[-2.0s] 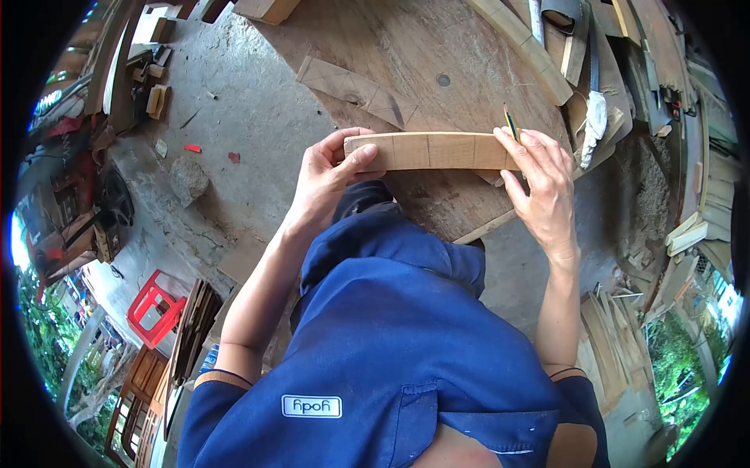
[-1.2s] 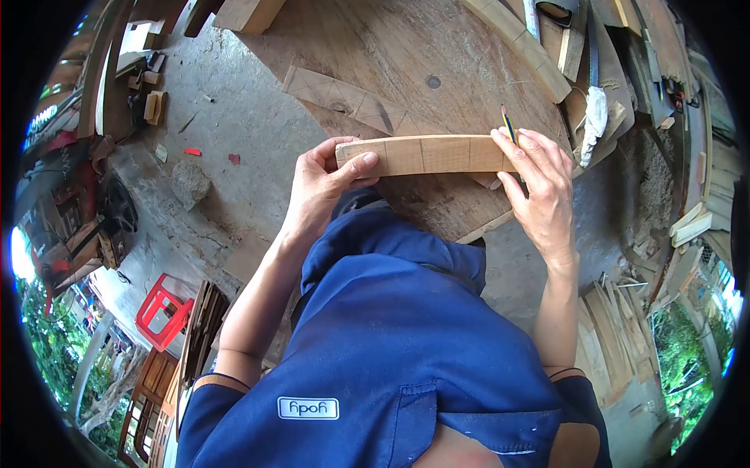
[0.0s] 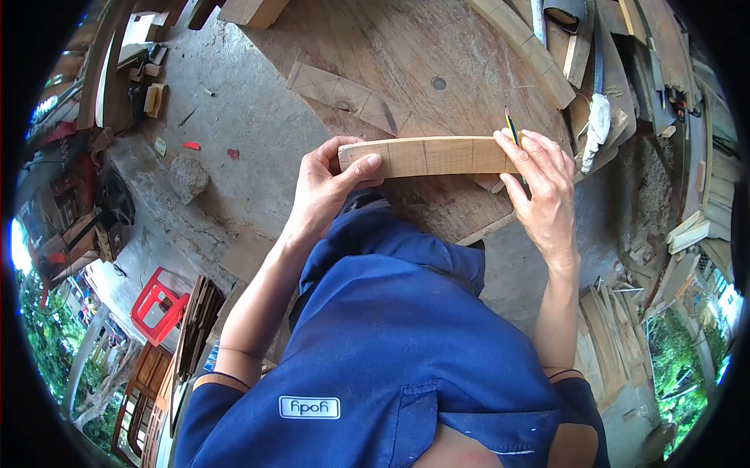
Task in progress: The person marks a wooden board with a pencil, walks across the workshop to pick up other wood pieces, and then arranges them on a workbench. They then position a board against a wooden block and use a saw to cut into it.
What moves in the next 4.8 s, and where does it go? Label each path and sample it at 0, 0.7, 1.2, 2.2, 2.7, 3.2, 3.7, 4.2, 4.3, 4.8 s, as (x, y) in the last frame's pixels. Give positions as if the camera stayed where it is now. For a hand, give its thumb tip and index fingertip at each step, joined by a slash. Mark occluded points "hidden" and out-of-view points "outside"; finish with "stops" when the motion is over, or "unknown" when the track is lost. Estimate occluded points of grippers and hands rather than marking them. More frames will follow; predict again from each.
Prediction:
blue and yellow pencil: (513, 131) (512, 134) (511, 134) (544, 146) (439, 138) (452, 128) (436, 129) (474, 134) (448, 136) (522, 137)
right hand: (509, 176)/(502, 136) (506, 182)/(502, 140) (506, 180)/(500, 139) (527, 163)/(526, 116) (425, 139)/(424, 131) (443, 132)/(442, 129) (428, 133)/(428, 128) (467, 134)/(467, 130) (440, 136)/(442, 132) (511, 134)/(508, 127)

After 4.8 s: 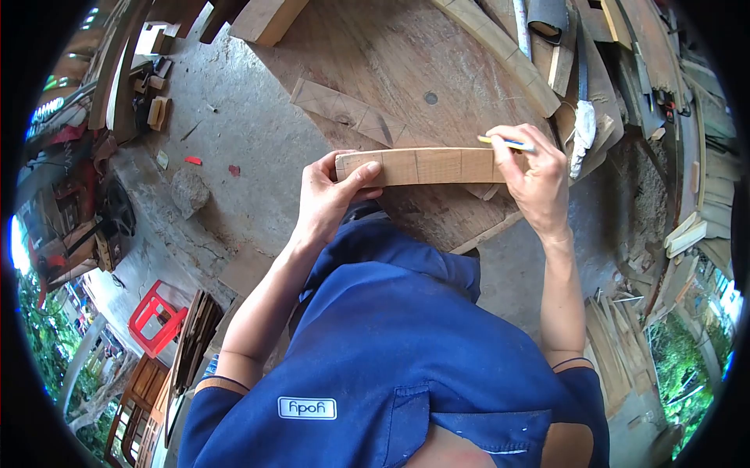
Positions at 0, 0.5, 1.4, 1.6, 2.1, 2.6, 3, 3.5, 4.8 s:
curved wooden board with pencil marks: (436, 165) (432, 189) (440, 168) (428, 172) (430, 170) stops
blue and yellow pencil: (507, 143) (504, 202) (489, 239) (478, 237) (481, 232) (482, 227) (485, 225) hidden (494, 223)
left hand: (376, 164)/(370, 157) (373, 178)/(373, 167) (385, 168)/(401, 144) (406, 182)/(400, 167) (428, 180)/(424, 181) (428, 165)/(428, 165) stops
right hand: (497, 140)/(494, 134) (479, 227)/(497, 190) (465, 245)/(496, 223) (453, 244)/(483, 220) (456, 240)/(488, 215) (457, 238)/(488, 211) (461, 234)/(491, 206) unknown

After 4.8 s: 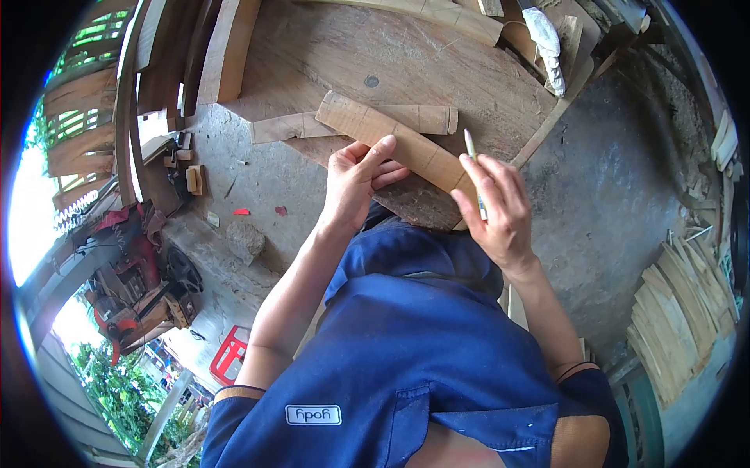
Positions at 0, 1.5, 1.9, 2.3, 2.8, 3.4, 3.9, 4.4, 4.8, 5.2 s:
curved wooden board with pencil marks: (404, 144) (408, 156) (409, 149) (397, 138) (376, 33) (376, 33) (376, 33) hidden hidden hidden
blue and yellow pencil: (476, 174) (413, 120) (464, 159) (446, 141) hidden hidden hidden hidden hidden hidden
thin curved wooden template: (315, 124) (315, 124) (315, 124) (315, 124) (315, 124) (302, 69) hidden hidden hidden hidden
left hand: (387, 137)/(395, 140) (387, 137)/(396, 139) (386, 136)/(394, 142) (375, 143)/(388, 140) (297, 192)/(309, 177) (310, 246)/(314, 235) (253, 267)/(255, 259) (240, 274)/(242, 270) (206, 249)/(209, 245) (177, 221)/(181, 219)
right hand: (461, 191)/(470, 156) (403, 122)/(398, 108) (453, 154)/(448, 143) (436, 194)/(437, 145) (359, 110)/(364, 60) (348, 79)/(337, 59) (282, 81)/(277, 56) (256, 76)/(232, 53) (68, 122)/(59, 114) (86, 152)/(81, 153)

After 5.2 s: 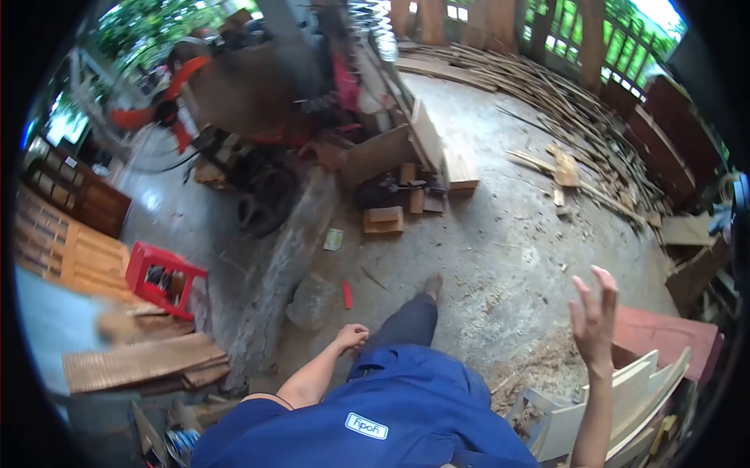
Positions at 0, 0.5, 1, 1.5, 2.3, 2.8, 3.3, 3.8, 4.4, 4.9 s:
wide brown wood slab: (565, 167) (565, 167) (565, 167) (565, 167) (565, 167) (565, 167) (564, 170) (607, 149) stops
long pale wooden slat: (581, 187) (581, 187) (581, 187) (581, 187) (581, 187) (581, 187) (581, 187) (581, 187) (577, 188) (590, 164)
left hand: (367, 334)/(369, 333) (434, 191)/(434, 193) (540, 162)/(537, 165) (530, 142)/(529, 145) (602, 146)/(600, 148) (620, 168)/(619, 170) (595, 161)/(592, 164) (601, 162)/(599, 165) stops
right hand: (577, 303)/(581, 280) (519, 331)/(519, 332) (610, 233)/(610, 234) (621, 169)/(621, 170) (658, 177)/(657, 179) (618, 183)/(617, 186) (573, 167)/(571, 171) (602, 144)/(602, 145) (593, 188)/(592, 184) (603, 163)/(602, 166)

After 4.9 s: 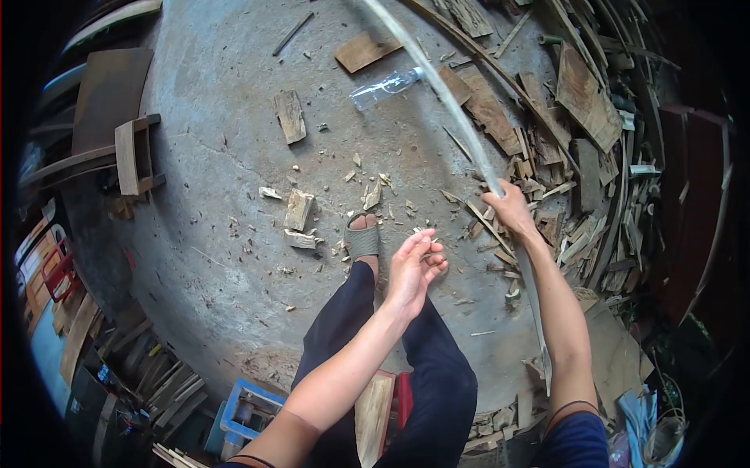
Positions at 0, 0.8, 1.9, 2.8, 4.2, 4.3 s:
long pale wooden slat: (473, 143) (565, 127) stops
gray splintered wood chunk: (289, 117) (289, 117) (614, 187) (620, 135) stops
small pale wood block: (299, 209) (299, 209) (602, 112) (577, 89) stops
left hand: (428, 238)/(433, 231) (281, 218)/(272, 245) (685, 214)/(624, 131) (632, 407)/(634, 349) (717, 259)/(708, 246) (712, 222)/(702, 209)
right hand: (486, 198)/(488, 192) (285, 143)/(289, 109) (619, 260)/(629, 253) (565, 429)/(570, 416) (668, 337)/(665, 327) (665, 337)/(660, 326)

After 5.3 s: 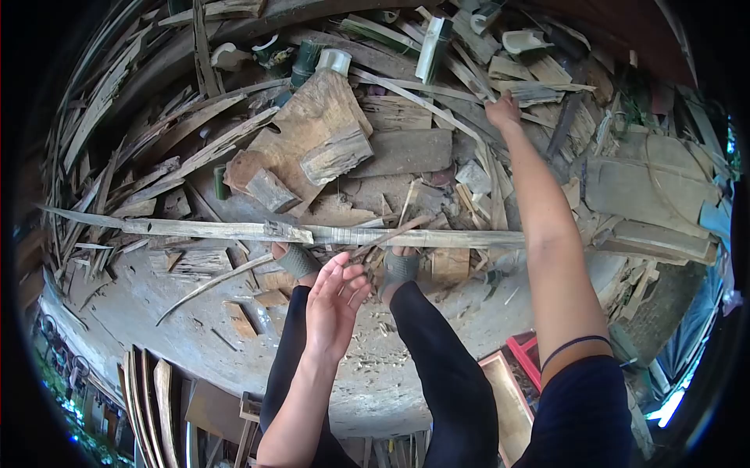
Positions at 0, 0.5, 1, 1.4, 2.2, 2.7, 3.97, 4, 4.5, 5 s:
short pale wooden stick: (475, 82) (438, 153) (324, 236) (323, 238) (333, 233) (330, 240) hidden hidden outside outside
short grayish wooden stick: hidden (416, 63) (416, 63) (404, 74) (348, 226) (343, 236) hidden hidden outside outside
left hand: (336, 268)/(345, 255) (353, 259)/(362, 250) (357, 253)/(353, 245) (324, 250)/(344, 245) (335, 251)/(352, 250) (373, 265)/(359, 259) unknown
right hand: (487, 99)/(504, 93) (442, 175)/(430, 184) (411, 182)/(405, 186) (411, 75)/(402, 83) (377, 295)/(387, 262) (371, 315)/(391, 269) outside outside outside outside

